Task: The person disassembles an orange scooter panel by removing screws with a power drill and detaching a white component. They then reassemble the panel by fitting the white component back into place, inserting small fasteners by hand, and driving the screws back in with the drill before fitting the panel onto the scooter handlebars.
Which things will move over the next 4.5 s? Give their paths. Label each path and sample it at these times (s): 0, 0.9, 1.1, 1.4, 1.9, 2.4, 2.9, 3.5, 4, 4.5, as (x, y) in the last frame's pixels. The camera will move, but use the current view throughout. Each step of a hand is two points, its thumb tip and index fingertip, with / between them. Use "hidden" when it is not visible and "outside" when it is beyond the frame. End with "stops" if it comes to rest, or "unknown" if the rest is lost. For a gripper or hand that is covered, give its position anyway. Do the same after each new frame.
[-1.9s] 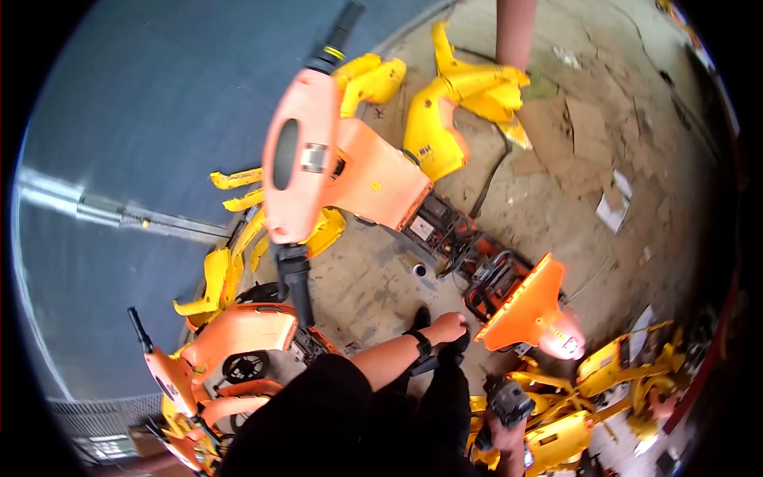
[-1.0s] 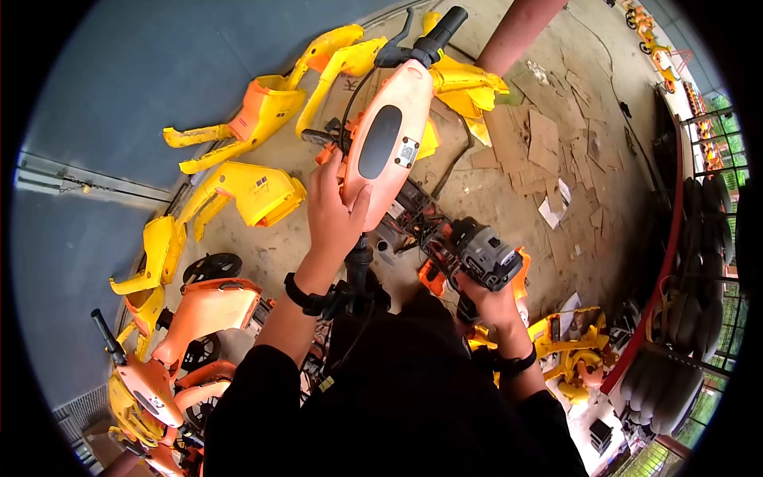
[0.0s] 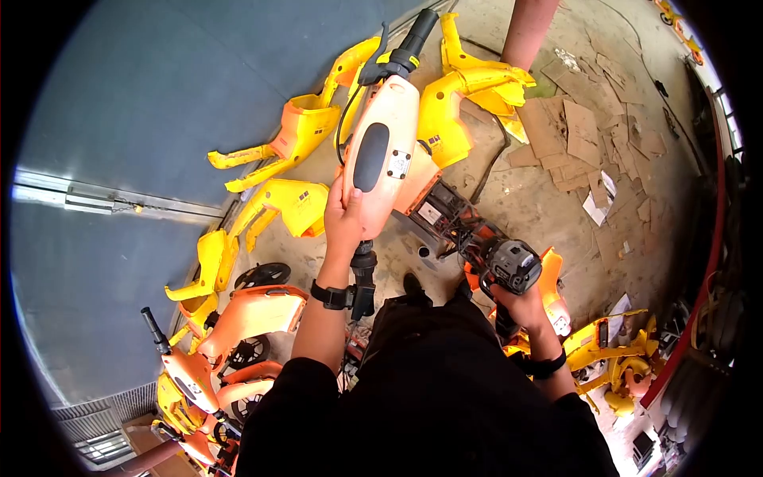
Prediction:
gray and black cordless drill: (513, 267) (537, 277) (558, 284) (563, 286) (544, 317) (521, 329) (507, 303) (519, 297) (557, 361) (508, 371)
orange handlebar cover panel: (381, 155) (439, 207) (468, 249) (442, 271) (444, 297) (454, 310) (448, 309) (456, 308) (454, 293) (449, 303)
white display module with cable: (371, 156) hidden hidden hidden (464, 323) hidden hidden (481, 308) (473, 299) (468, 307)
left hand: (356, 188)/(351, 172) (435, 242)/(438, 222) (462, 286)/(470, 268) (432, 311)/(450, 297) (420, 343)/(441, 327) (456, 350)/(468, 329) (465, 361)/(470, 333) (450, 344)/(447, 314) (425, 321)/(434, 298) (412, 332)/(413, 301)
right hand: (494, 290)/(496, 263) (519, 290)/(522, 279) (541, 297)/(544, 289) (546, 299)/(547, 292) (520, 336)/(515, 317) (493, 341)/(505, 325) (476, 323)/(481, 313) (494, 320)/(502, 296) (536, 376)/(543, 361) (491, 390)/(494, 370)

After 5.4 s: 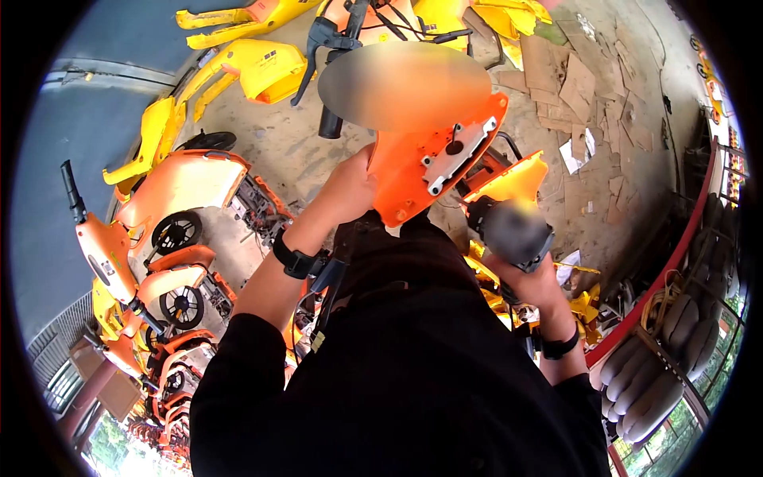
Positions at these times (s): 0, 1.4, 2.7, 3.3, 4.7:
gray and black cordless drill: (514, 236) (528, 223) (517, 123) (543, 166) (489, 213)
orange handlebar cover panel: (433, 141) (445, 119) (433, 93) (429, 92) (429, 99)
white display module with cable: (458, 154) (476, 141) (456, 124) (452, 117) (449, 121)
left hand: (378, 171)/(389, 140) (381, 158)/(398, 123) (374, 127)/(371, 101) (377, 131)/(372, 102) (381, 136)/(374, 94)
right hand: (492, 263)/(501, 224) (501, 253)/(508, 213) (487, 139)/(481, 118) (512, 195)/(514, 177) (490, 237)/(488, 203)

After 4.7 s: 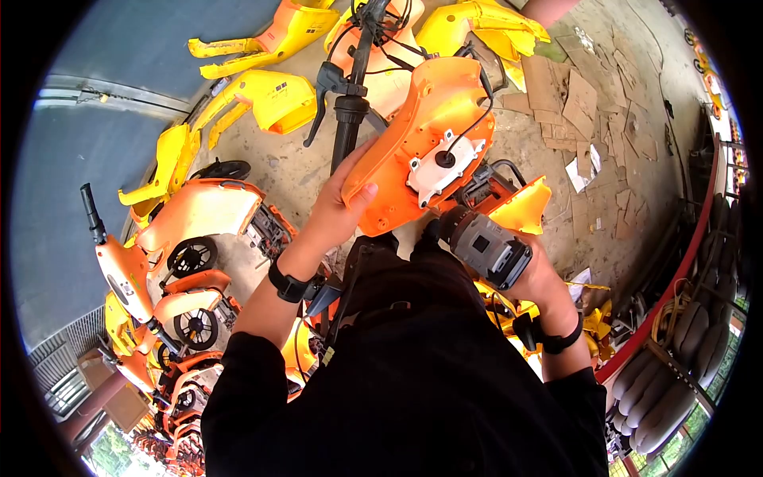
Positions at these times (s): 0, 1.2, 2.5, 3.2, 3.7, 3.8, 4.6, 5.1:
gray and black cordless drill: (484, 248) (488, 240) (451, 251) (502, 225) (484, 210) (485, 210) (485, 213) (479, 209)
left hand: (382, 184)/(376, 142) (383, 185)/(375, 147) (387, 187)/(377, 147) (380, 192)/(374, 154) (386, 202)/(381, 161) (384, 201)/(380, 161) stops
right hand: (485, 269)/(483, 239) (475, 268)/(477, 237) (465, 265)/(461, 229) (481, 263)/(485, 222) (471, 241)/(473, 215) (470, 242)/(471, 213) (466, 242)/(471, 210) (461, 241)/(466, 211)

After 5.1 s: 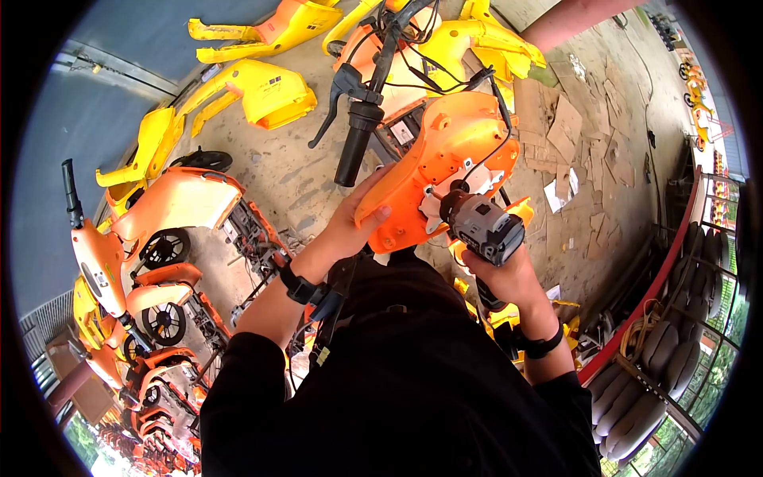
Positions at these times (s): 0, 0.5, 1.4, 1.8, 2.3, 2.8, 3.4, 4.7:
gray and black cordless drill: (484, 228) (476, 227) (489, 234) (498, 203) (539, 217) (545, 229) (550, 233) (545, 227)
white display module with cable: (458, 191) (451, 192) (449, 201) stops
right hand: (466, 257)/(471, 229) (460, 253)/(463, 224) (468, 261)/(471, 231) (483, 229)/(490, 211) (510, 238)/(515, 220) (521, 250)/(524, 238) (529, 257)/(532, 231) (534, 252)/(541, 225)

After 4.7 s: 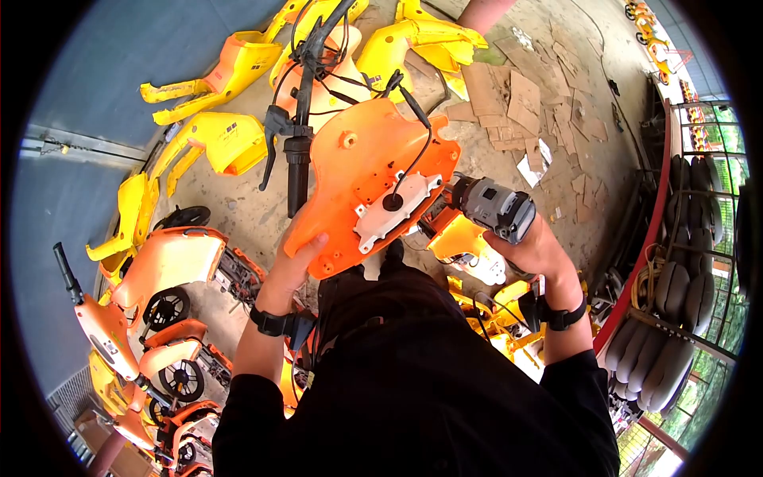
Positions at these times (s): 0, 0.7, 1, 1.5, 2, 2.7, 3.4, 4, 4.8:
gray and black cordless drill: (495, 209) (486, 202) (482, 200) (482, 199) (488, 206) (509, 204) (501, 207) (496, 203) (441, 198)
orange handlebar cover panel: (372, 182) (366, 187) (364, 188) (357, 186) (357, 189) stops
white display module with cable: (395, 209) (388, 208) (387, 206) (379, 205) (381, 207) (384, 212) (383, 214) stops
left hand: (326, 234)/(323, 201) (325, 247)/(322, 199) (328, 251)/(322, 201) (320, 253)/(315, 206) (321, 254)/(317, 213) (322, 258)/(321, 221) (320, 259)/(319, 221) (319, 258)/(318, 219) (324, 252)/(322, 214)
right hand: (489, 237)/(491, 208) (475, 234)/(474, 214) (467, 230)/(467, 221) (464, 228)/(464, 215) (468, 235)/(469, 221) (487, 237)/(484, 215) (485, 238)/(486, 214) (477, 238)/(476, 204) (430, 234)/(427, 218)

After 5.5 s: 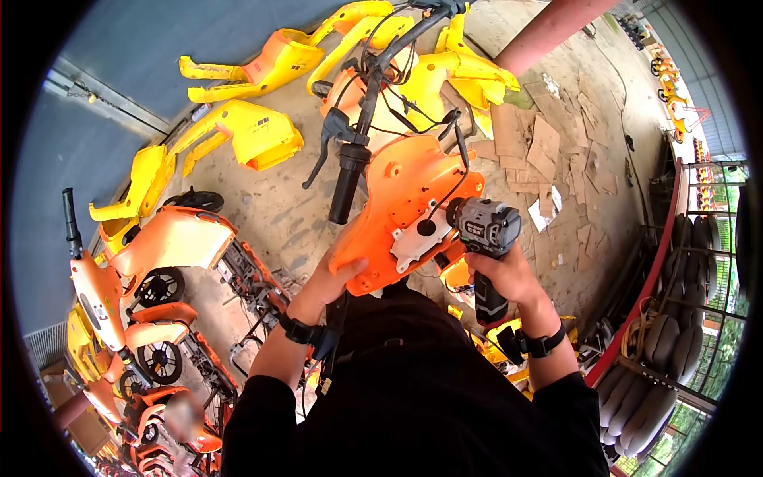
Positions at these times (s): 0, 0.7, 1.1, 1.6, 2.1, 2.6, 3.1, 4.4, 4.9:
gray and black cordless drill: (485, 229) (480, 228) (474, 230) (479, 228) (491, 220) (515, 241) (521, 259) (511, 187) (457, 200)
orange handlebar cover panel: (405, 212) (406, 215) (405, 215) (403, 211) (404, 208) (401, 212) (399, 212) (390, 277) (345, 320)
white display module with cable: (423, 235) (420, 231) (420, 230) (420, 228) (426, 228) (424, 235) (420, 238) (469, 236) (421, 194)
left hand: (369, 259)/(366, 219) (375, 259)/(367, 211) (374, 261)/(365, 213) (371, 258)/(363, 212) (375, 261)/(365, 212) (366, 265)/(362, 221) (358, 265)/(362, 228) (356, 317)/(356, 288) (326, 373)/(315, 340)
right hand: (471, 256)/(468, 250) (460, 247)/(456, 244) (450, 249)/(448, 243) (454, 252)/(450, 245) (470, 241)/(465, 239) (496, 270)/(493, 255) (491, 283)/(488, 259) (492, 213)/(486, 199) (451, 212)/(450, 215)

